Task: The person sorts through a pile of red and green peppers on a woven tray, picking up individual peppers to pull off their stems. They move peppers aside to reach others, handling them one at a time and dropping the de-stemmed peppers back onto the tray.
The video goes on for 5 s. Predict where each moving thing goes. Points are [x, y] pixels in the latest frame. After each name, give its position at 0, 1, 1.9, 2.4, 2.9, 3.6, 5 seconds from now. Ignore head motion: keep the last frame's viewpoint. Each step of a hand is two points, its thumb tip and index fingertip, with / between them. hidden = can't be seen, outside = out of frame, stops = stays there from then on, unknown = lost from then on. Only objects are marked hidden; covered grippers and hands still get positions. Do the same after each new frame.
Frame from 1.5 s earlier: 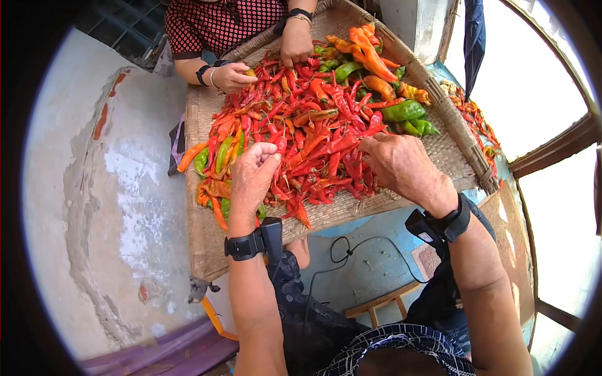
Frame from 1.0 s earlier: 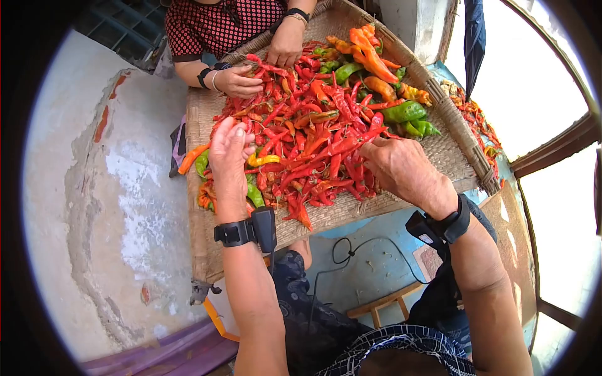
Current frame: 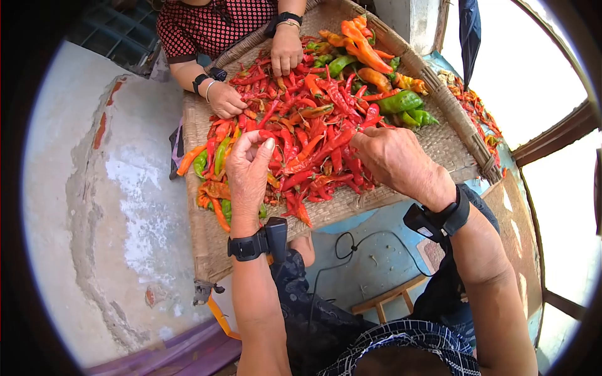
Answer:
red chili pepper: hidden hidden [291, 109] [259, 124] hidden hidden hidden
orange-red chili pepper: hidden hidden hidden hidden [302, 142] [235, 91] hidden
left hand: [271, 140]/[269, 136] [246, 151]/[243, 146] [295, 119]/[288, 108] [256, 125]/[256, 119] [301, 152]/[294, 143] [220, 119]/[224, 111] [273, 164]/[271, 150]

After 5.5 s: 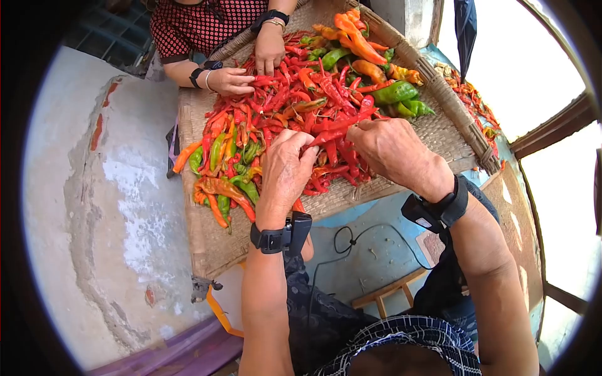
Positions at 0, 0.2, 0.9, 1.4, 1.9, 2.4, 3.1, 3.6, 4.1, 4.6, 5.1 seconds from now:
broad red pepper: [327, 136] [304, 122] [306, 84] stops
orange pepper with green streak: [306, 106] [306, 106] [318, 104] [270, 135] [250, 134] [228, 79] hidden hidden hidden hidden hidden
curved red chili pepper: hidden hidden hidden hidden hidden hidden [291, 109] [233, 89] hidden hidden hidden
long orange-red chili pepper: hidden hidden hidden hidden hidden [268, 146] [268, 146] [268, 146] [266, 139] [241, 78] hidden
left hand: [314, 150]/[307, 142] [290, 144]/[290, 143] [305, 118]/[297, 108] [273, 131]/[261, 124] [249, 136]/[243, 121] [243, 107]/[246, 102] [282, 109]/[283, 97] [235, 114]/[233, 111] [268, 141]/[258, 135] [253, 113]/[239, 99] [284, 128]/[283, 121]
right hand: [367, 146]/[365, 138] [377, 128]/[376, 121] [377, 140]/[374, 128] [370, 145]/[366, 135] [371, 147]/[368, 136] [368, 148]/[366, 140] [374, 147]/[373, 137] [371, 145]/[369, 137] [366, 144]/[367, 140] [365, 149]/[366, 144] [370, 147]/[370, 138]

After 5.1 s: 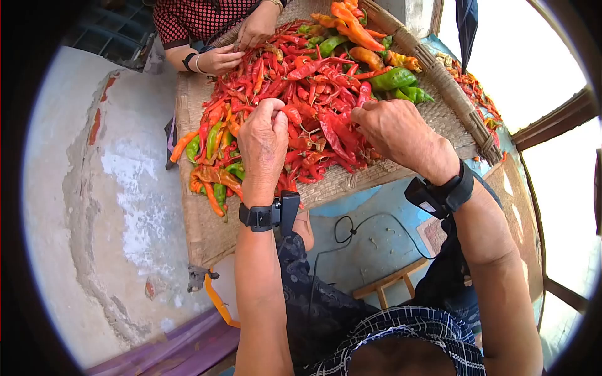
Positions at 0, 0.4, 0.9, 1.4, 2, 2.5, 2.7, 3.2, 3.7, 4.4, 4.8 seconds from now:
short red pepper: [291, 114] [284, 117] [262, 118] hidden hidden hidden hidden hidden hidden hidden hidden
long curved red pepper: hidden hidden hidden [293, 108] [299, 108] [250, 57] hidden hidden hidden hidden hidden
stubby orange-red pepper: hidden hidden hidden hidden hidden hidden hidden hidden hidden [302, 131] [328, 118]
left hand: [281, 115]/[280, 107] [263, 115]/[263, 105] [258, 123]/[257, 116] [291, 114]/[288, 108] [295, 115]/[291, 114] [241, 86]/[230, 80] [305, 127]/[310, 99] [286, 102]/[283, 99] [315, 123]/[312, 116] [283, 139]/[280, 132] [315, 131]/[313, 125]
right hand: [369, 133]/[368, 123] [370, 140]/[367, 123] [375, 140]/[372, 123] [372, 137]/[369, 124] [368, 119]/[368, 110] [360, 136]/[360, 127] [358, 134]/[357, 127] [375, 123]/[373, 113] [370, 135]/[367, 116] [364, 130]/[363, 120] [357, 125]/[353, 112]

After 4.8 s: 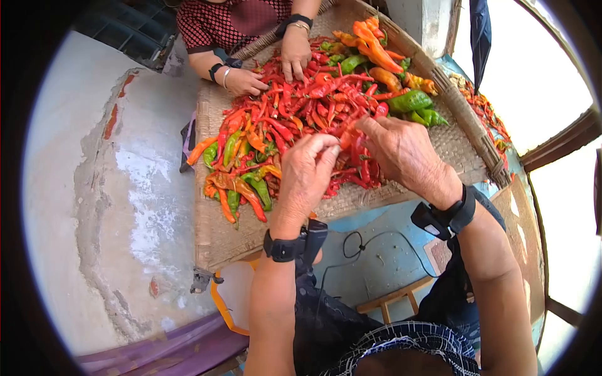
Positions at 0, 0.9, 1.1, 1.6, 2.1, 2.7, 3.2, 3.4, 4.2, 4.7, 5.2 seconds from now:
thick red pepper: hidden hidden hidden [368, 140] [307, 113] hidden hidden hidden hidden hidden hidden
tapered bright red pepper: hidden hidden hidden hidden hidden [347, 147] [337, 107] [301, 99] hidden hidden hidden
pointed red chili pepper: hidden hidden hidden hidden hidden hidden hidden hidden hidden [330, 137] [349, 131]
left hand: [336, 149]/[334, 143] [328, 133]/[317, 120] [361, 151]/[351, 132] [366, 157]/[358, 140] [309, 112]/[310, 114] [339, 138]/[335, 135] [330, 126]/[323, 128] [308, 121]/[303, 118] [365, 135]/[365, 139] [328, 150]/[320, 142] [333, 131]/[327, 121]
right hand: [375, 146]/[372, 133] [382, 149]/[381, 133] [387, 159]/[385, 142] [390, 162]/[390, 146] [394, 150]/[398, 141] [403, 140]/[401, 131] [379, 158]/[381, 152] [378, 152]/[382, 148] [374, 154]/[379, 154] [377, 154]/[379, 148] [362, 156]/[363, 135]

